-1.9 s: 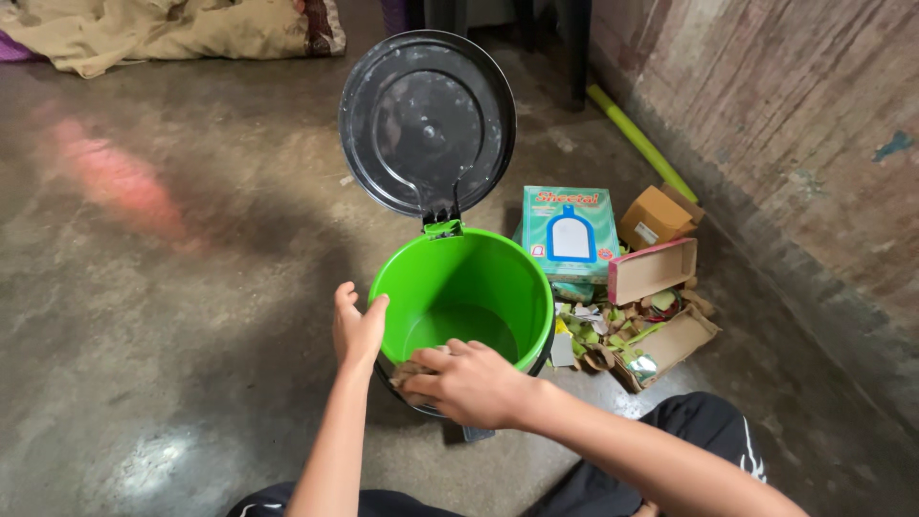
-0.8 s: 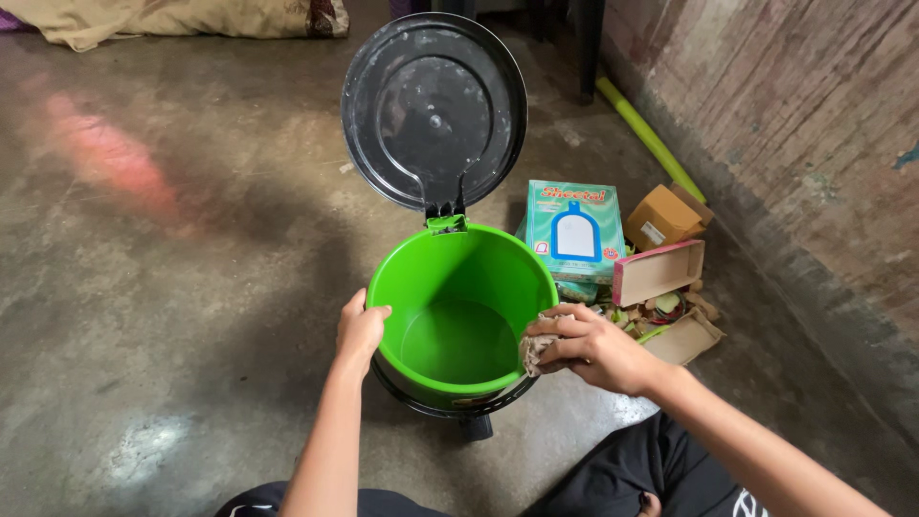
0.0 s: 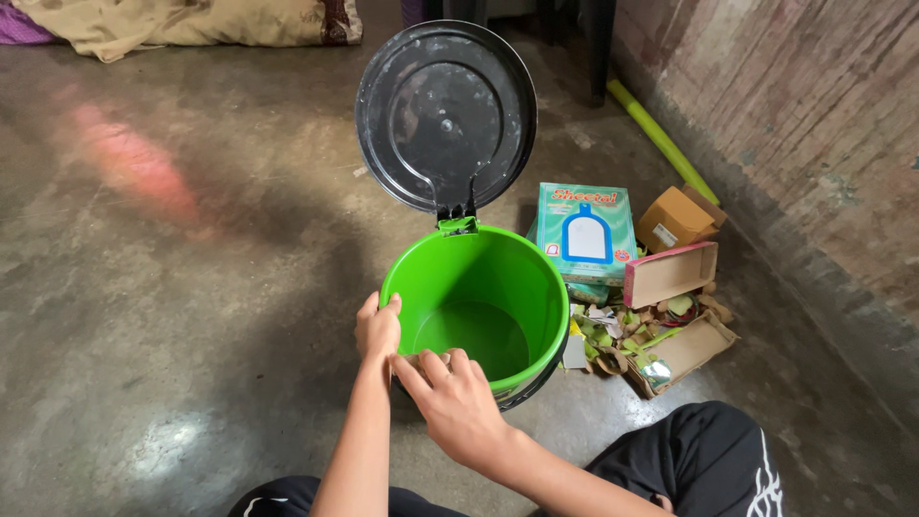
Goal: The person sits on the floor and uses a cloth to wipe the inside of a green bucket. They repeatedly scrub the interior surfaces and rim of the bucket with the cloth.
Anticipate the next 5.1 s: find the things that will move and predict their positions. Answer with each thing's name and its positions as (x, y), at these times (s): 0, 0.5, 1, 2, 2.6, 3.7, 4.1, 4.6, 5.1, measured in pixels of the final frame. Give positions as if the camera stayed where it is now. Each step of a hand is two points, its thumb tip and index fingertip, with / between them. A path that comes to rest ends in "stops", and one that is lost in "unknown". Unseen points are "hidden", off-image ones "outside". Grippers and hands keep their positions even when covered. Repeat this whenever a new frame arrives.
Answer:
crumpled grey-brown cloth: (416, 368) (500, 391) (563, 331) (519, 242) (473, 203) (534, 240) (556, 274) (556, 323) (464, 391)
left hand: (395, 296)/(396, 296) (399, 306)/(401, 294) (401, 310)/(403, 297) (401, 317)/(397, 293) (395, 317)/(389, 291) (389, 310)/(379, 292) stops
right hand: (433, 397)/(400, 358) (528, 401)/(487, 380) (585, 329)/(548, 324) (529, 238)/(511, 240) (480, 206)/(467, 196) (534, 256)/(536, 237) (553, 291)/(559, 270) (545, 342)/(559, 317) (469, 398)/(470, 380)

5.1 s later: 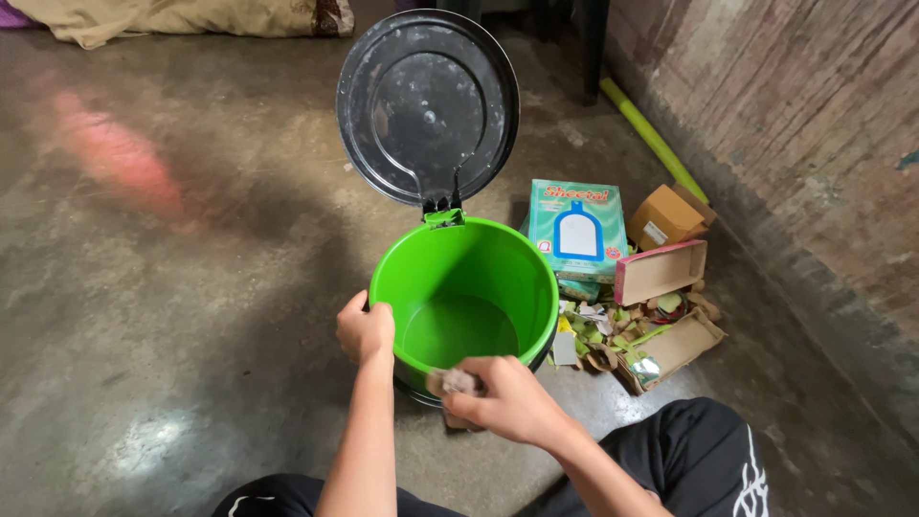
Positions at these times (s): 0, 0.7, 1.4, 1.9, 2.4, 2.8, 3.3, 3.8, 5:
crumpled grey-brown cloth: (455, 389) (441, 375) (485, 376) (402, 362) (446, 375) (518, 363) (436, 376) (420, 368) (448, 370)
right hand: (460, 396)/(461, 378) (462, 401)/(438, 356) (504, 388)/(477, 362) (417, 374)/(407, 346) (462, 387)/(453, 364) (527, 370)/(508, 349) (435, 377)/(434, 362) (438, 384)/(424, 356) (443, 382)/(449, 364)

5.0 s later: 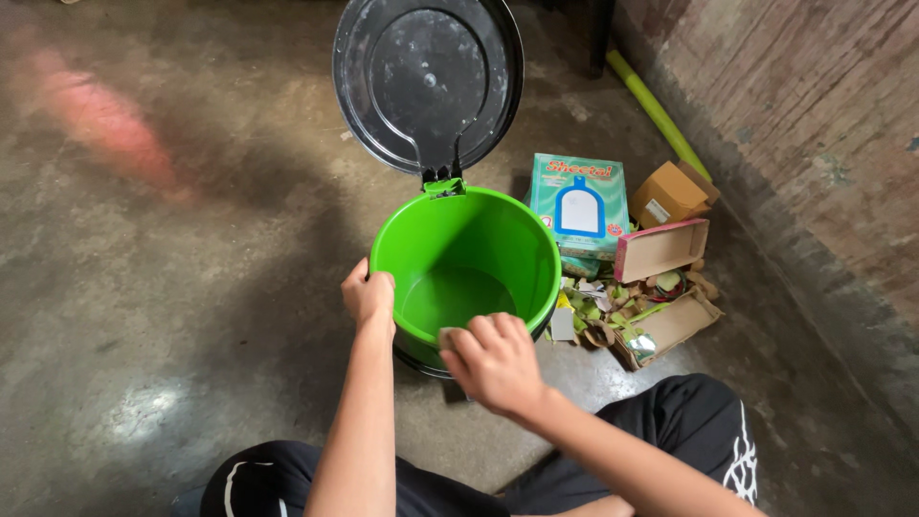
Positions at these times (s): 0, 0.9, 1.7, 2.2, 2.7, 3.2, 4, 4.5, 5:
crumpled grey-brown cloth: (451, 342) (491, 342) (421, 339) (399, 283) (381, 238) (417, 206) (400, 229) (371, 277) (400, 217)
left hand: (385, 278)/(390, 265) (390, 283)/(392, 258) (389, 263)/(389, 254) (354, 275)/(384, 280) (364, 275)/(383, 287) (377, 277)/(387, 295) (382, 274)/(389, 278) (397, 279)/(385, 256) (386, 285)/(377, 264)
right hand: (446, 353)/(452, 336) (522, 357)/(499, 333) (424, 351)/(425, 335) (372, 315)/(376, 295) (376, 244)/(381, 238) (413, 203)/(421, 203) (396, 221)/(393, 198) (379, 279)/(362, 265) (396, 210)/(397, 210)

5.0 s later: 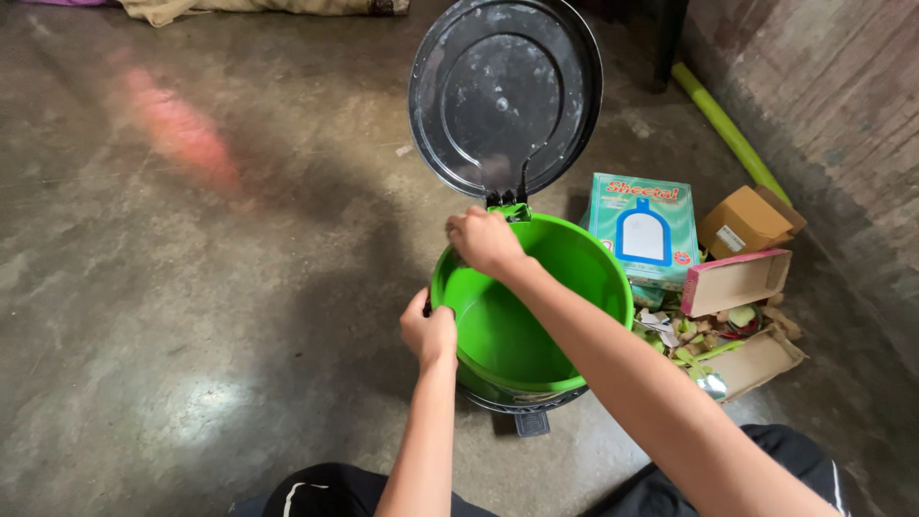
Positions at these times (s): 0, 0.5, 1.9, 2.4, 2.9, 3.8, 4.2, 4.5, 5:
crumpled grey-brown cloth: (457, 238) (470, 237) (468, 222) (446, 276) (429, 299) (449, 331) (514, 369) (480, 364) (451, 328)
left hand: (441, 308)/(433, 285) (442, 308)/(433, 285) (444, 306)/(396, 294) (445, 307)/(401, 295) (444, 303)/(422, 293) (420, 303)/(443, 309) stops
right hand: (454, 232)/(453, 231) (469, 231)/(464, 228) (467, 232)/(459, 226) (449, 283)/(428, 270) (445, 304)/(424, 296) (479, 353)/(452, 349) (553, 389)/(507, 388) (512, 373)/(477, 370) (463, 334)/(441, 331)

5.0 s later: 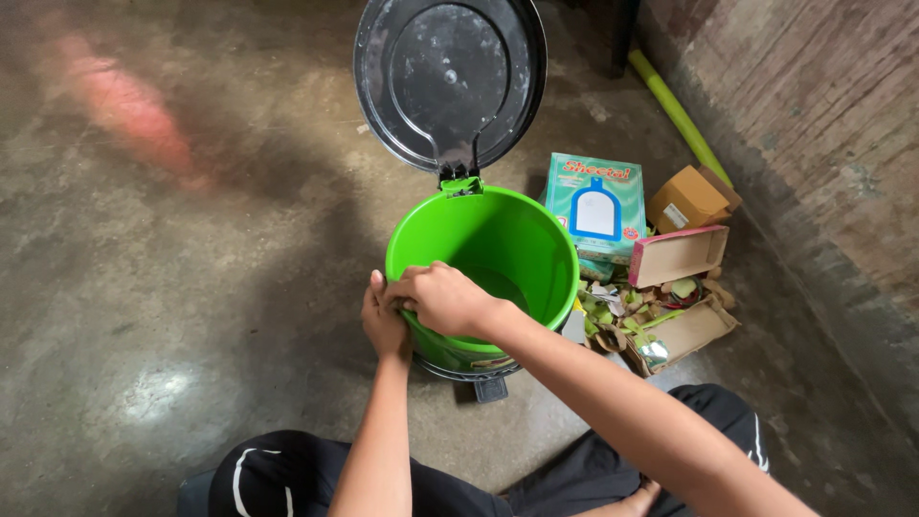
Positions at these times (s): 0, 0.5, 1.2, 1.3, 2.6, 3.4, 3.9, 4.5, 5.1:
crumpled grey-brown cloth: (399, 302) (477, 355) (461, 344) (429, 338) (552, 289) (424, 331) (487, 339) (527, 252) (545, 223)
left hand: (374, 276)/(400, 286) (372, 277)/(396, 280) (405, 265)/(371, 263) (396, 270)/(373, 258) (388, 285)/(373, 260) (386, 281)/(374, 258) (390, 285)/(382, 255) (391, 284)/(393, 262) (395, 287)/(379, 253)
right hand: (411, 307)/(389, 305) (499, 357)/(472, 365) (482, 354)/(461, 360) (452, 347)/(432, 349) (545, 290)/(544, 283) (416, 326)/(435, 334) (485, 336)/(487, 332) (524, 245)/(524, 244) (542, 240)/(555, 202)

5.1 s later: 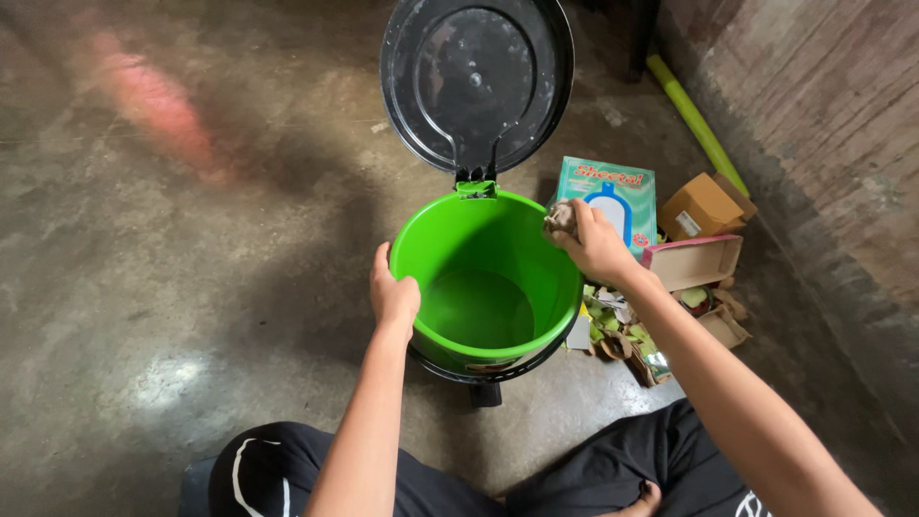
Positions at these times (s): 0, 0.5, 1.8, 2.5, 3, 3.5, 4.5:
crumpled grey-brown cloth: (560, 220) (526, 199) (564, 254) (536, 322) (448, 343) (555, 325) (439, 341)
left hand: (407, 278)/(393, 243) (408, 287)/(400, 245) (405, 256)/(388, 244) (407, 250)/(392, 242) (404, 255)/(390, 242) stops
right hand: (556, 237)/(570, 199) (530, 215)/(529, 178) (564, 268)/(575, 250) (516, 354)/(523, 334) (464, 368)/(448, 332) (576, 335)/(539, 318) (457, 358)/(447, 341)

